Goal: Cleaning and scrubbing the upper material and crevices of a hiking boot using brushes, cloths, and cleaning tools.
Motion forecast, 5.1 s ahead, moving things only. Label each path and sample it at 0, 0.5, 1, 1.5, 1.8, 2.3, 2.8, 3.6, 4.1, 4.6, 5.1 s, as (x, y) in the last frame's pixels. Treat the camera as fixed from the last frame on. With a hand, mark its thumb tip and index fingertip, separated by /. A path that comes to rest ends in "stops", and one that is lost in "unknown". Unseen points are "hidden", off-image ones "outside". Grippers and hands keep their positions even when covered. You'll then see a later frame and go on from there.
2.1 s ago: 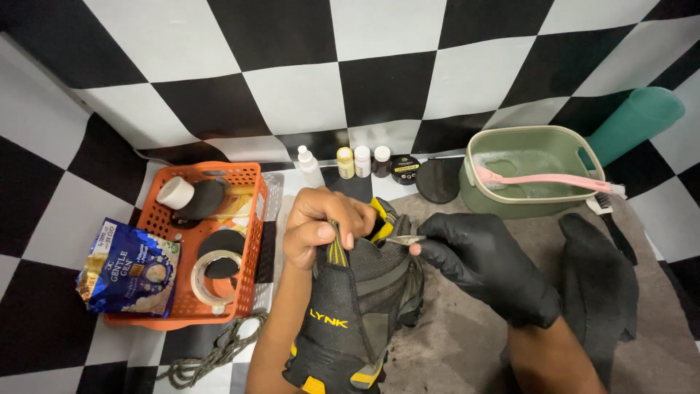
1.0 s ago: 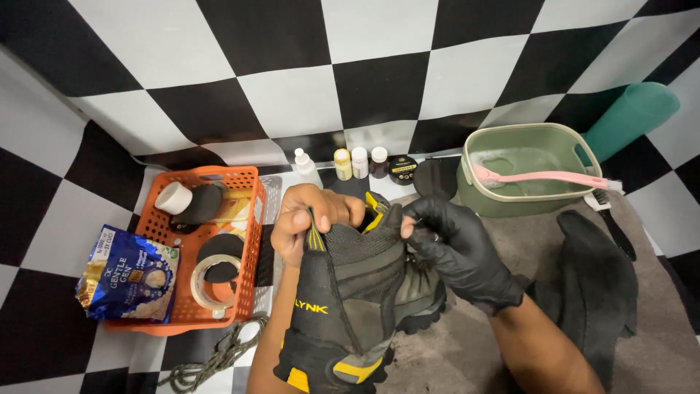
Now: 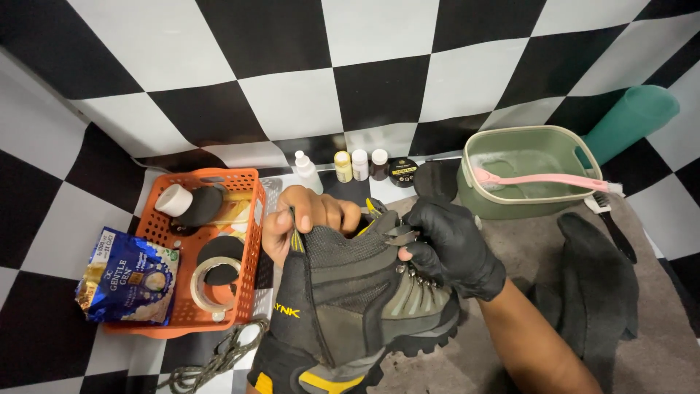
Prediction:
small metal thread snips: (407, 235) (404, 235) (404, 234) (415, 231) (433, 236) (442, 245) (452, 241) (448, 241) (445, 241) (426, 246) (463, 223)
left hand: (287, 217)/(304, 229) (285, 214)/(302, 227) (284, 216)/(301, 226) (281, 216)/(298, 226) (300, 224)/(319, 234) (317, 234)/(332, 245) (346, 246)/(364, 252) (344, 246)/(359, 246) (317, 225)/(329, 229) (322, 231)/(334, 231) (304, 216)/(319, 221)
right hand: (401, 256)/(406, 229) (395, 253)/(400, 233) (397, 245)/(402, 238) (414, 240)/(412, 222) (393, 252)/(401, 206) (398, 260)/(397, 232) (408, 232)/(405, 228) (434, 225)/(430, 209) (402, 245)/(412, 232) (402, 237)/(398, 232) (450, 231)/(440, 215)

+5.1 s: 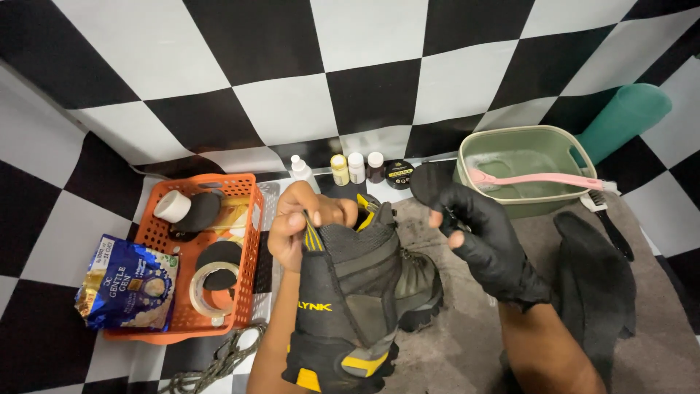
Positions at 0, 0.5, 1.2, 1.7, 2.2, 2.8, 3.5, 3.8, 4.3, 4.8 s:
grey, black and yellow hiking boot: (355, 292) (355, 293) (383, 265) (377, 240) (381, 219) (394, 220) (400, 218) (402, 218) (401, 216) (396, 206)
small metal thread snips: (457, 224) (440, 206) (474, 247) (457, 225) (462, 181) (471, 182) (475, 184) (483, 188) (485, 187) (525, 190)
left hand: (299, 220)/(315, 225) (306, 223)/(320, 225) (359, 203)/(368, 209) (355, 191)/(341, 168) (365, 190)/(356, 174) (353, 189)/(348, 174) (382, 220)/(368, 197) (385, 222)/(373, 200) (387, 229)/(384, 208) (365, 195)/(366, 174)
right hand: (444, 232)/(435, 217) (403, 203)/(421, 199) (411, 279)/(454, 253) (404, 253)/(439, 221) (426, 178)/(449, 173) (427, 176)/(456, 171) (433, 175)/(472, 186) (433, 176)/(471, 186) (443, 170)/(474, 182) (476, 181)/(500, 180)

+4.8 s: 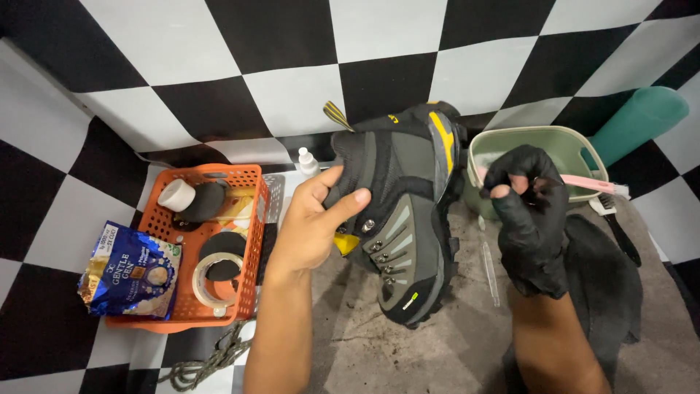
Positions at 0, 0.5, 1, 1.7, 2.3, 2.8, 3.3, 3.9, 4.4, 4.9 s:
grey, black and yellow hiking boot: (401, 202) (395, 193) (401, 203) (403, 221) (402, 218) (403, 217) (405, 208) (415, 208) (397, 184) (381, 185)
small metal thread snips: (533, 190) (507, 198) (468, 189) (460, 196) (458, 197) (458, 199) (460, 198) (453, 200) (476, 186) (483, 185)
left hand: (371, 190)/(372, 169) (361, 185)/(365, 162) (360, 207)/(373, 169) (378, 190)/(381, 184) (375, 216)/(378, 188) (377, 211)/(378, 188) (365, 188)/(376, 165) (311, 175)/(368, 167) (276, 172)/(340, 156) (282, 175)/(312, 155)
right hand: (483, 180)/(507, 180) (497, 224)/(477, 179) (466, 185)/(478, 174) (456, 196)/(470, 178) (452, 194)/(466, 176) (454, 194)/(467, 174) (450, 207)/(460, 172) (440, 211)/(446, 173) (464, 193)/(475, 172) (479, 191)/(482, 170)

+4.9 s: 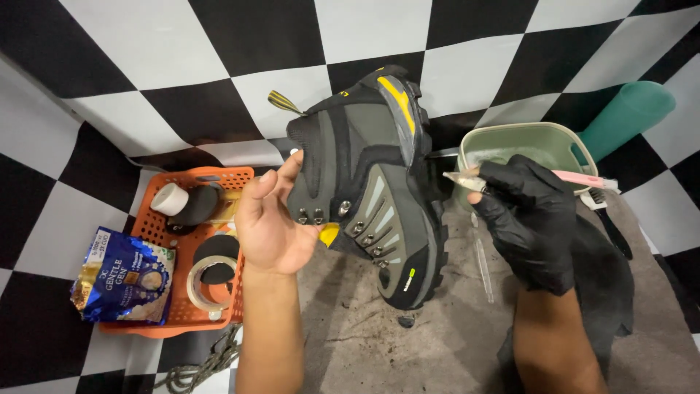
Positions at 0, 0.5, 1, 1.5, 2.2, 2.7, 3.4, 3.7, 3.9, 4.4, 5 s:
grey, black and yellow hiking boot: (372, 184) (361, 182) (365, 187) (364, 187) (360, 181) (362, 182) (367, 185) (370, 190) (372, 189) (374, 200) (380, 207)
small metal thread snips: (472, 182) (462, 184) (463, 187) (444, 203) (457, 191) (450, 192) (453, 188) (450, 199) (448, 195) (438, 203) (440, 214)
left hand: (273, 177)/(302, 156) (267, 177)/(284, 201) (315, 200)/(317, 154) (311, 203)/(308, 154) (314, 200)/(306, 159) (314, 200)/(306, 158) (322, 206)/(310, 164) (327, 210)/(311, 168) (331, 213)/(315, 170) (338, 216)/(324, 171) (341, 218)/(331, 173)
right hand: (469, 188)/(471, 167) (451, 198)/(464, 162) (449, 195)/(457, 160) (435, 208)/(444, 184) (446, 190)/(454, 173) (441, 190)/(444, 180) (443, 188)/(450, 167) (446, 201)/(451, 191) (443, 196)/(447, 184) (435, 200)/(442, 184) (440, 224)/(440, 187)

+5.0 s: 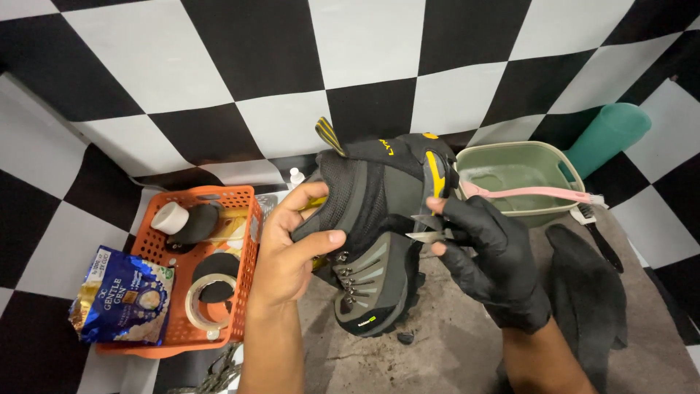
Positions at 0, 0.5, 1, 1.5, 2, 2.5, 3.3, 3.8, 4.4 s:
small metal thread snips: (435, 230) (412, 220) (410, 220) (413, 220) (414, 222) (411, 222) (437, 219) (412, 242) (402, 238)
left hand: (340, 235)/(330, 192) (348, 230)/(334, 188) (346, 232)/(331, 191) (344, 231)/(332, 189) (340, 231)/(328, 189) (347, 233)/(334, 190) (351, 243)/(342, 197) (351, 247)/(346, 198) (359, 243)/(356, 198)
right hand: (436, 240)/(434, 204) (412, 227)/(419, 202) (410, 229)/(419, 207) (414, 227)/(423, 208) (412, 231)/(423, 210) (409, 230)/(420, 209) (431, 225)/(451, 204) (413, 241)/(417, 223) (407, 238)/(408, 222)

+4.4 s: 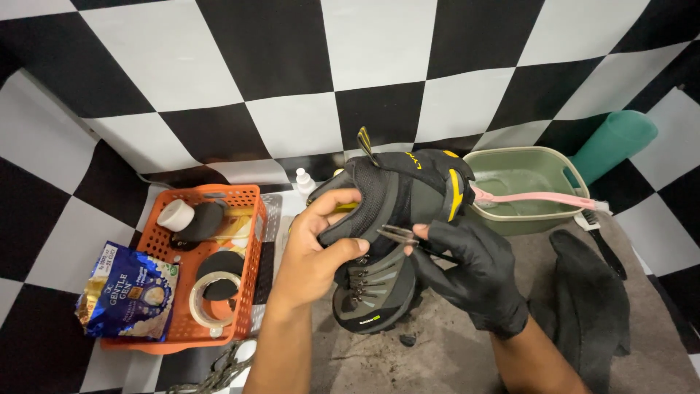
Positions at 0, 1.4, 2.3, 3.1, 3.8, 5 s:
grey, black and yellow hiking boot: (388, 224) (415, 273) (417, 318) (376, 295) (350, 278) (328, 255)
small metal thread snips: (409, 239) (490, 191) (458, 269) (440, 251) (478, 222) (468, 234)
left hand: (365, 243)/(364, 198) (384, 301)/(396, 276) (372, 299)/(391, 298) (383, 298)/(366, 254) (284, 236)/(305, 225) (225, 205)/(258, 216)
right hand: (413, 239)/(416, 223) (506, 201)/(538, 145) (442, 307)/(416, 275) (401, 257)/(407, 245) (489, 228)/(455, 201) (466, 247)/(457, 215)

